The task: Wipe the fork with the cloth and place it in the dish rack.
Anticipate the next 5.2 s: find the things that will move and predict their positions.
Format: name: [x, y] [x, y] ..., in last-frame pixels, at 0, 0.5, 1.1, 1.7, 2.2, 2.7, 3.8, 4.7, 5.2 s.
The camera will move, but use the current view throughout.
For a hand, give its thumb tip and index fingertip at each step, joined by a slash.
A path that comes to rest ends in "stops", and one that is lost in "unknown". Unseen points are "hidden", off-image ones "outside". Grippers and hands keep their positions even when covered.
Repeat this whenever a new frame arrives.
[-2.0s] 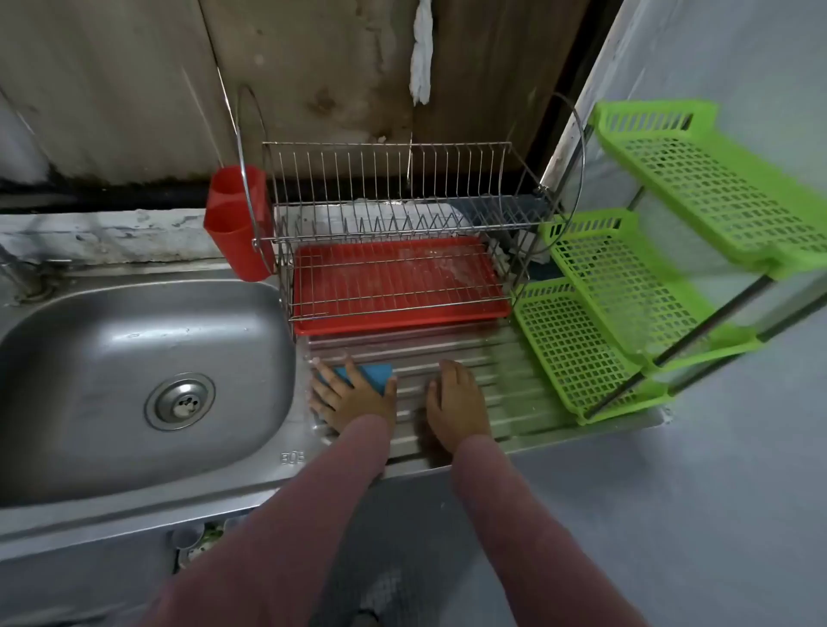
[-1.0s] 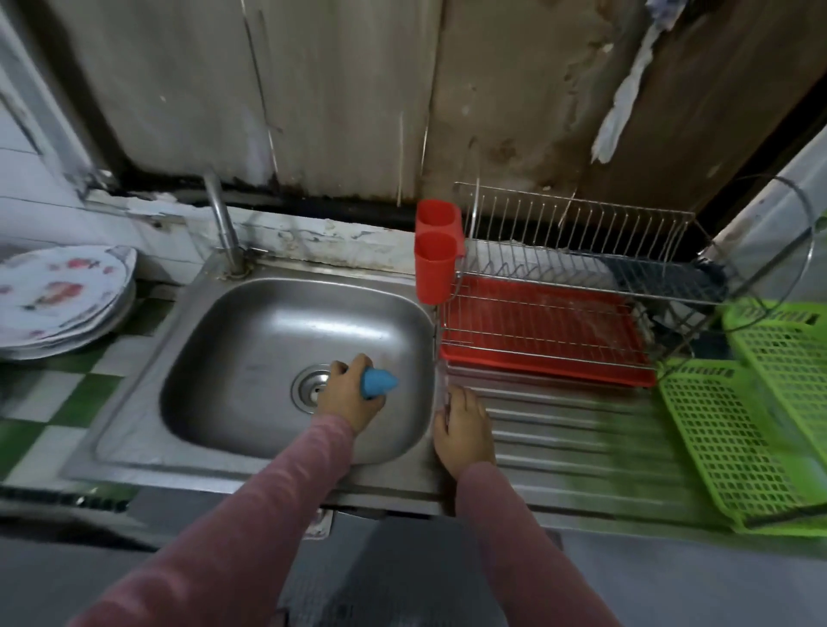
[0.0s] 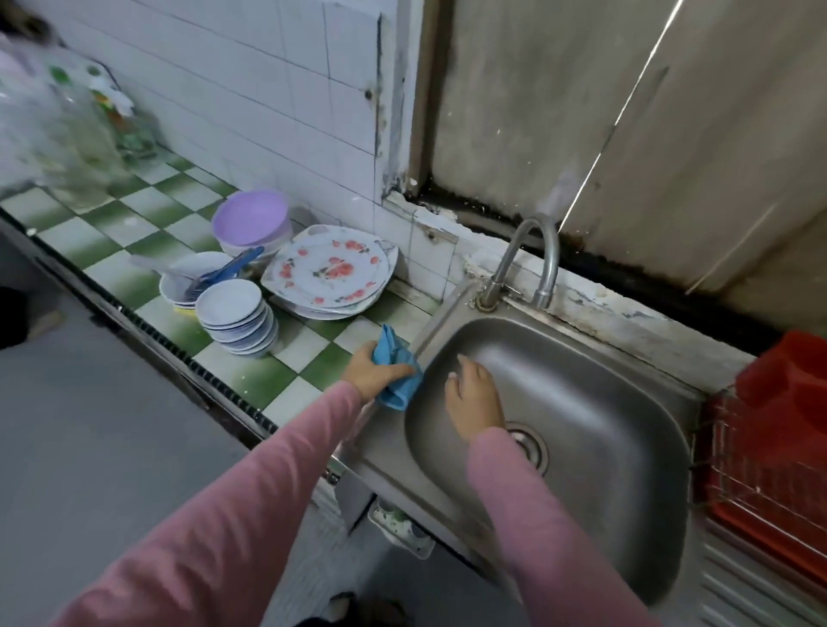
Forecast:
blue cloth: [395, 368] [272, 317] [162, 257] [197, 245] [189, 234] [182, 226] [187, 214] [173, 140] [207, 146]
metal fork: hidden hidden hidden hidden [212, 278] [212, 278] [216, 271] [193, 199] [191, 195]
left hand: [414, 370]/[395, 352] [285, 314]/[279, 302] [168, 254]/[170, 243] [190, 254]/[206, 232] [182, 240]/[199, 225] [184, 223]/[194, 218] [192, 199]/[197, 201] [174, 134]/[183, 122] [194, 149]/[229, 134]
right hand: [453, 375]/[461, 356] [348, 346]/[353, 334] [254, 296]/[268, 290] [252, 253]/[271, 238] [220, 257]/[233, 247] [221, 273]/[233, 263] [221, 270]/[227, 259] [187, 207]/[200, 187] [203, 184]/[196, 178]

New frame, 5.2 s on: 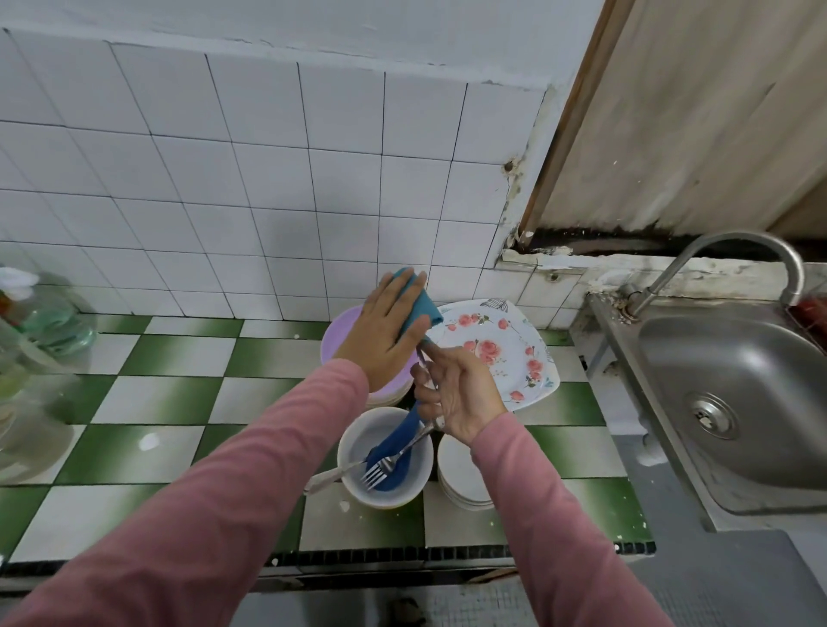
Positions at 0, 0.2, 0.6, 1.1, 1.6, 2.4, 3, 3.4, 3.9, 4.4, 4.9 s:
blue cloth: [416, 303] [423, 308] [419, 305] [414, 303] [411, 297] [380, 294] [424, 302] [416, 296] [414, 308] [420, 327] [421, 346]
metal fork: [426, 371] [429, 371] [421, 373] [418, 374] [417, 371] [428, 359] [428, 350] [423, 349] [425, 339] [429, 310] [431, 331]
left hand: [425, 316]/[418, 275] [421, 315]/[430, 284] [417, 316]/[423, 286] [407, 301]/[410, 278] [402, 298]/[403, 275] [390, 289]/[384, 274] [429, 308]/[418, 268] [422, 298]/[408, 262] [423, 303]/[413, 278] [431, 323]/[438, 308] [424, 331]/[436, 337]
right hand: [432, 351]/[411, 348] [473, 324]/[414, 344] [486, 329]/[407, 342] [481, 326]/[400, 338] [478, 324]/[400, 337] [483, 326]/[416, 337] [486, 315]/[418, 318] [485, 312]/[414, 316] [478, 302]/[414, 304] [452, 295]/[420, 309] [430, 314]/[432, 322]

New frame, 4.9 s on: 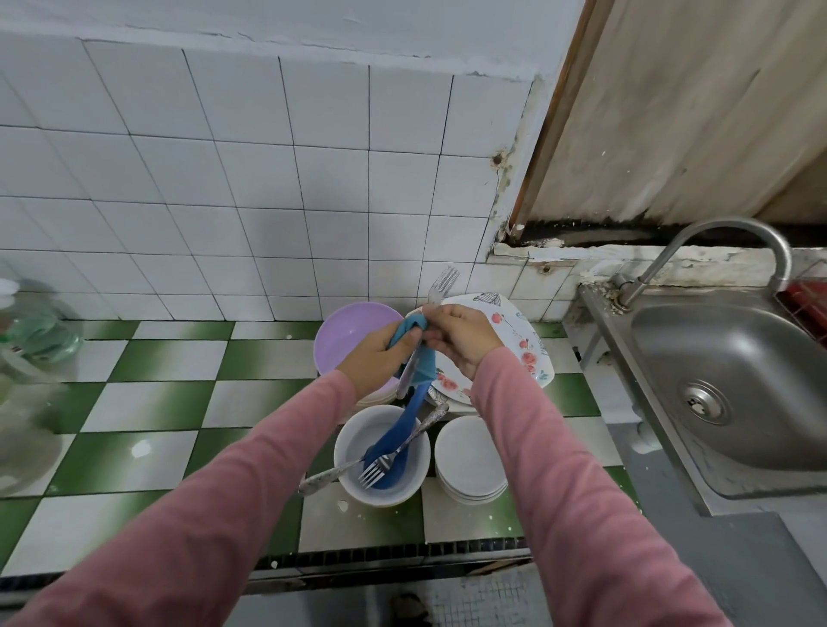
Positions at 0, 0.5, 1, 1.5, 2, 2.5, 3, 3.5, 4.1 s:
blue cloth: [415, 344] [403, 350] [422, 335] [421, 350] [412, 363] [378, 318] [410, 329] [403, 318] [414, 318]
metal fork: [424, 328] [449, 333] [461, 325] [450, 328] [450, 327] [446, 379] [437, 393] [435, 391] [438, 384]
left hand: [418, 328]/[429, 334] [403, 324]/[410, 330] [432, 362]/[434, 319] [414, 359]/[422, 318] [393, 379]/[414, 336] [376, 325]/[370, 291] [399, 361]/[425, 324] [405, 341]/[419, 307] [427, 325]/[428, 287]
right hand: [423, 311]/[426, 319] [457, 316]/[460, 313] [472, 317]/[448, 327] [471, 313]/[443, 327] [488, 309]/[463, 321] [438, 347]/[435, 354] [430, 370]/[418, 351] [459, 315]/[405, 343] [473, 303]/[406, 333]

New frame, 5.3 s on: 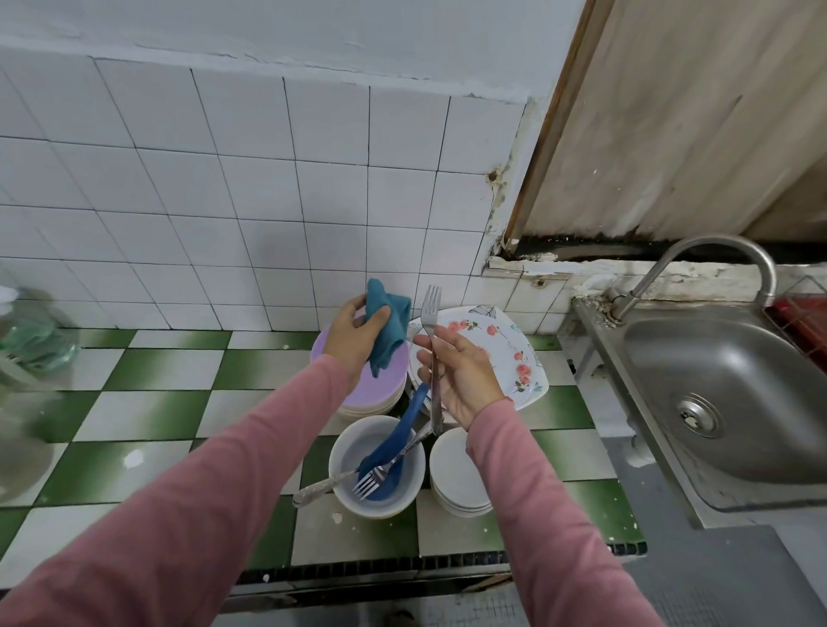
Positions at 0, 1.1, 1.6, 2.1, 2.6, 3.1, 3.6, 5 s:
blue cloth: [386, 323] [399, 314] [394, 312] [364, 312] [423, 314] [429, 350] [612, 429] outside
metal fork: [433, 358] [426, 358] [419, 359] [418, 349] [432, 332] [500, 344] [715, 436] outside
left hand: [387, 309]/[371, 296] [406, 311]/[393, 284] [404, 306]/[381, 288] [371, 298]/[349, 293] [419, 324]/[422, 294] [429, 346]/[436, 335] [638, 400]/[633, 413] outside
right hand: [432, 344]/[431, 331] [424, 354]/[417, 336] [417, 353]/[410, 331] [419, 340]/[411, 335] [438, 318]/[430, 323] [495, 324]/[488, 329] [711, 418]/[715, 427] outside

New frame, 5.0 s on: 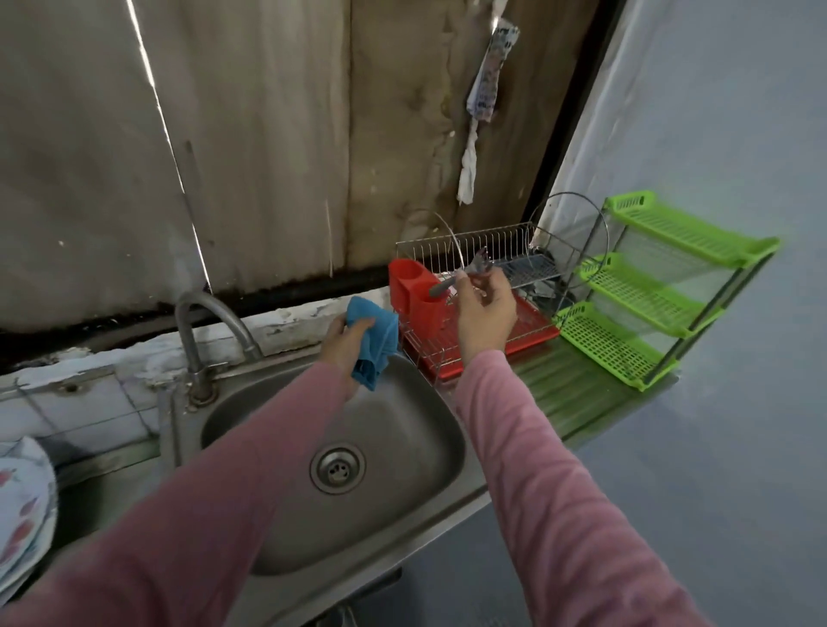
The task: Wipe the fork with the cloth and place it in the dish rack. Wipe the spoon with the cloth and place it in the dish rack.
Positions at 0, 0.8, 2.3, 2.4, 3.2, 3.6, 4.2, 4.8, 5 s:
blue cloth: [372, 339] [358, 378] [295, 472] [265, 478] outside outside outside outside outside
metal fork: [460, 275] [418, 290] [418, 290] [418, 290] hidden hidden hidden hidden hidden
left hand: [375, 319]/[367, 317] [374, 352]/[358, 364] [297, 479]/[293, 472] [267, 497]/[259, 479] outside outside outside outside outside
right hand: [462, 278]/[463, 274] [433, 333]/[437, 326] [350, 454]/[350, 454] [330, 465]/[330, 460] outside outside outside outside outside

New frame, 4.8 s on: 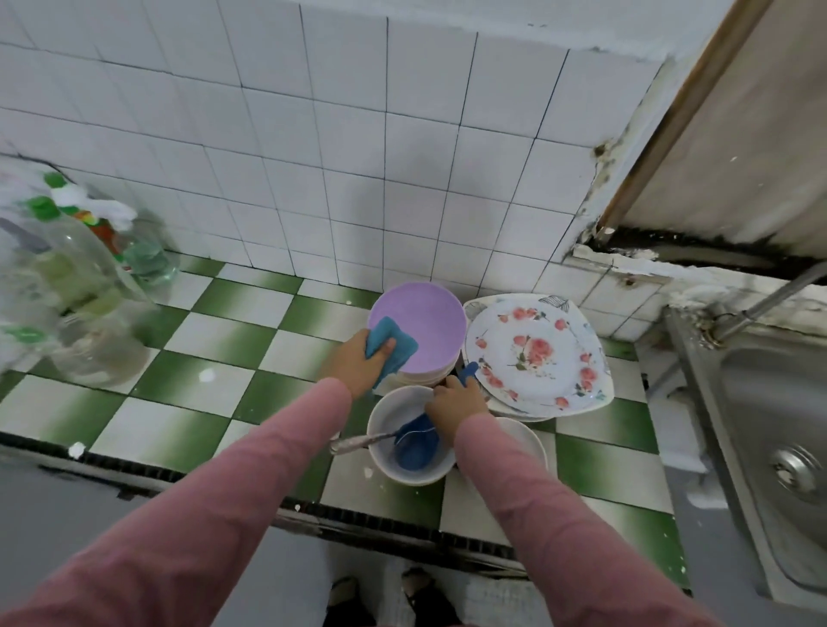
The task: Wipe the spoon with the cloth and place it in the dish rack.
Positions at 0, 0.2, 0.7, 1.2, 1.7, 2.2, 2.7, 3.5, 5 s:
blue cloth: [390, 346] [383, 340] [381, 322] [432, 266] [475, 315] [461, 308] [470, 297] [463, 273] [453, 293]
metal fork: [433, 424] [437, 408] [459, 382] [450, 352] [470, 364] [469, 362] [471, 364] [479, 358] [473, 342]
left hand: [391, 337]/[381, 347] [383, 331]/[375, 343] [382, 312]/[375, 324] [431, 270]/[428, 254] [458, 325]/[475, 295] [457, 326]/[460, 287] [465, 312]/[464, 281] [480, 288]/[469, 242] [444, 248]/[460, 280]
right hand: [440, 428]/[433, 404] [448, 407]/[437, 390] [464, 388]/[463, 382] [448, 358]/[446, 344] [466, 351]/[466, 337] [518, 306]/[463, 333] [524, 310]/[466, 333] [533, 303]/[467, 327] [475, 332]/[462, 310]

